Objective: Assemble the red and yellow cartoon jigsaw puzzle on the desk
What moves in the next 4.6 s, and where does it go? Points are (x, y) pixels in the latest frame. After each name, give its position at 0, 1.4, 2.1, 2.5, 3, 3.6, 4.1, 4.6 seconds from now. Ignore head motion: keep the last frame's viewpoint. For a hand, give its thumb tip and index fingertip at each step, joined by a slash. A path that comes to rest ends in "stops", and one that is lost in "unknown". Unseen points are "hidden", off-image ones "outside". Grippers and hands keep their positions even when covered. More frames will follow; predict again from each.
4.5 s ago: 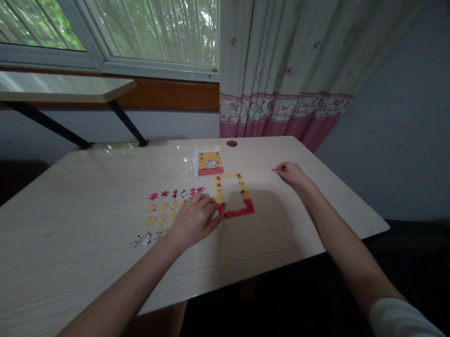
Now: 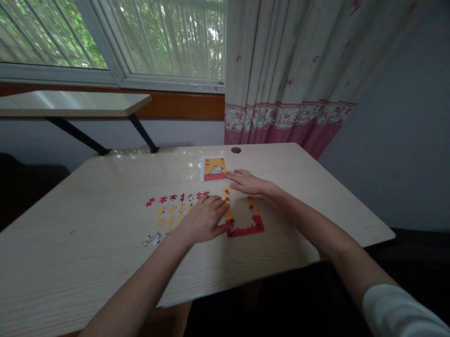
cartoon reference picture card: (214, 168) (234, 170) stops
left hand: (231, 226)/(230, 209) (230, 224)/(228, 208) (227, 219)/(228, 220) (230, 223)/(227, 222) (231, 208)/(231, 193) (231, 208)/(228, 192) (228, 216)/(227, 202) (226, 206)/(224, 196)
right hand: (229, 186)/(225, 175) (255, 213)/(247, 193) (258, 219)/(254, 207) (257, 224)/(253, 210) (253, 201)/(246, 188) (253, 204)/(245, 189) (256, 215)/(247, 200) (256, 215)/(248, 199)

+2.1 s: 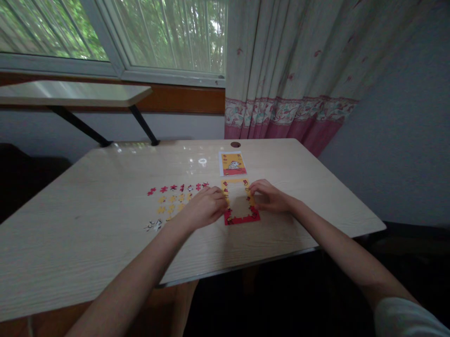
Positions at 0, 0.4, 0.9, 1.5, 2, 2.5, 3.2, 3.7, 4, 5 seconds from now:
left hand: (225, 209)/(226, 210) (227, 212)/(225, 212) (229, 199)/(229, 185) (229, 199)/(227, 184) (226, 206)/(225, 193) (224, 197)/(223, 188) (151, 188)/(154, 186) (153, 192)/(155, 188) stops
right hand: (255, 209)/(252, 198) (254, 214)/(250, 202) (251, 193)/(244, 181) (251, 195)/(243, 182) (253, 206)/(245, 191) (253, 206)/(246, 191) (253, 201)/(247, 190) stops

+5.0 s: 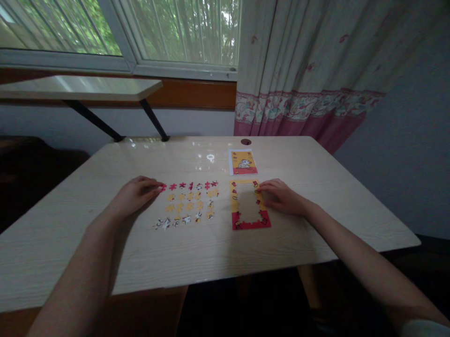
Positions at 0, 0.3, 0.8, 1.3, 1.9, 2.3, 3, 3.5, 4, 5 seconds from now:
yellow puzzle piece with dark markings: (210, 204) (210, 204) (210, 204) (210, 204) (210, 204) (210, 205) (217, 216) stops
left hand: (163, 189)/(163, 186) (162, 188)/(163, 185) (161, 189)/(163, 185) (158, 187)/(160, 184) (147, 202)/(147, 198) stops
right hand: (264, 204)/(256, 192) (264, 202)/(258, 191) (264, 182)/(261, 180) (267, 187)/(263, 183) (230, 225)/(222, 213) (217, 237)/(207, 215) (223, 241)/(214, 225) (253, 188)/(252, 187) (263, 182)/(259, 180) (264, 182)/(260, 181)

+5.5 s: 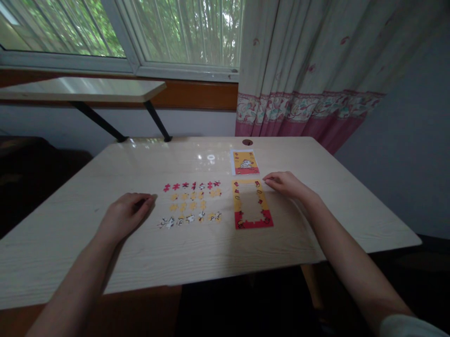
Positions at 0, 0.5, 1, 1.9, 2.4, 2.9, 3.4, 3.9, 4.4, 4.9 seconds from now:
yellow puzzle piece with red patch: (219, 193) (219, 193) (219, 193) (219, 193) (219, 193) (219, 193) (221, 193) (223, 193) (224, 193) (249, 179)
left hand: (153, 202)/(152, 199) (153, 202)/(153, 198) (165, 172)/(168, 172) (178, 190)/(179, 191) (176, 190)/(176, 192) (169, 187)/(169, 187) (168, 182)/(167, 180) (167, 181)/(167, 181) (166, 180)/(168, 180) (212, 186)/(211, 189)
right hand: (267, 182)/(263, 181) (267, 182)/(262, 182) (245, 192)/(238, 183) (255, 185)/(247, 182) (255, 186)/(248, 182) (242, 192)/(236, 190) (224, 196)/(220, 193) (225, 198)/(224, 193) (226, 196)/(227, 194) (250, 180)/(249, 179)

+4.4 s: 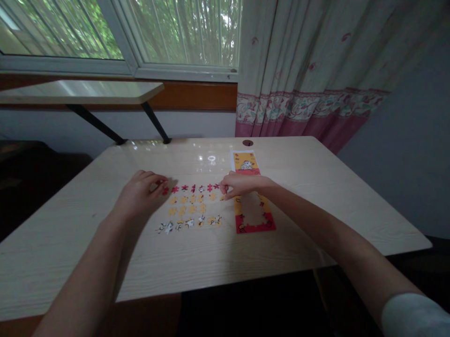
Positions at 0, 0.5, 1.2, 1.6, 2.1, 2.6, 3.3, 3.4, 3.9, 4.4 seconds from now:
yellow puzzle piece with red patch: (224, 196) (250, 181) (243, 185) (245, 186) (244, 182) (241, 189) stops
left hand: (165, 183)/(166, 183) (211, 188)/(211, 192) (230, 200)/(235, 194) (229, 202)/(234, 196) (222, 195)/(226, 190) (229, 199)/(235, 194) stops
right hand: (226, 199)/(227, 196) (251, 181)/(250, 180) (246, 183)/(244, 182) (248, 186)/(247, 186) (246, 183)/(242, 181) (242, 190)/(240, 185) (240, 189)/(239, 185) (239, 189)/(238, 186) (239, 190)/(239, 186) (241, 193)/(241, 186)

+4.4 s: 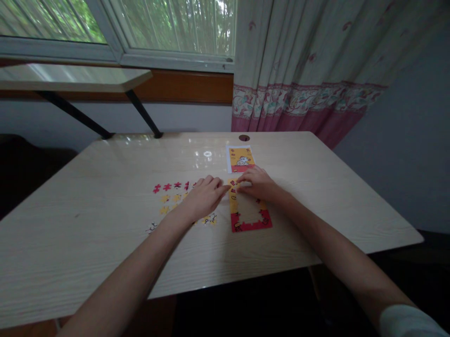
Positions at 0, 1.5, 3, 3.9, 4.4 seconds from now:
yellow puzzle piece with red patch: hidden (207, 198) (242, 179) (237, 184) (238, 182)
left hand: (223, 194)/(229, 189) (190, 183)/(191, 185) (225, 197)/(227, 191) (231, 202)/(232, 190) (231, 202)/(232, 189)
right hand: (237, 190)/(237, 183) (207, 201)/(208, 197) (242, 181)/(242, 178) stops

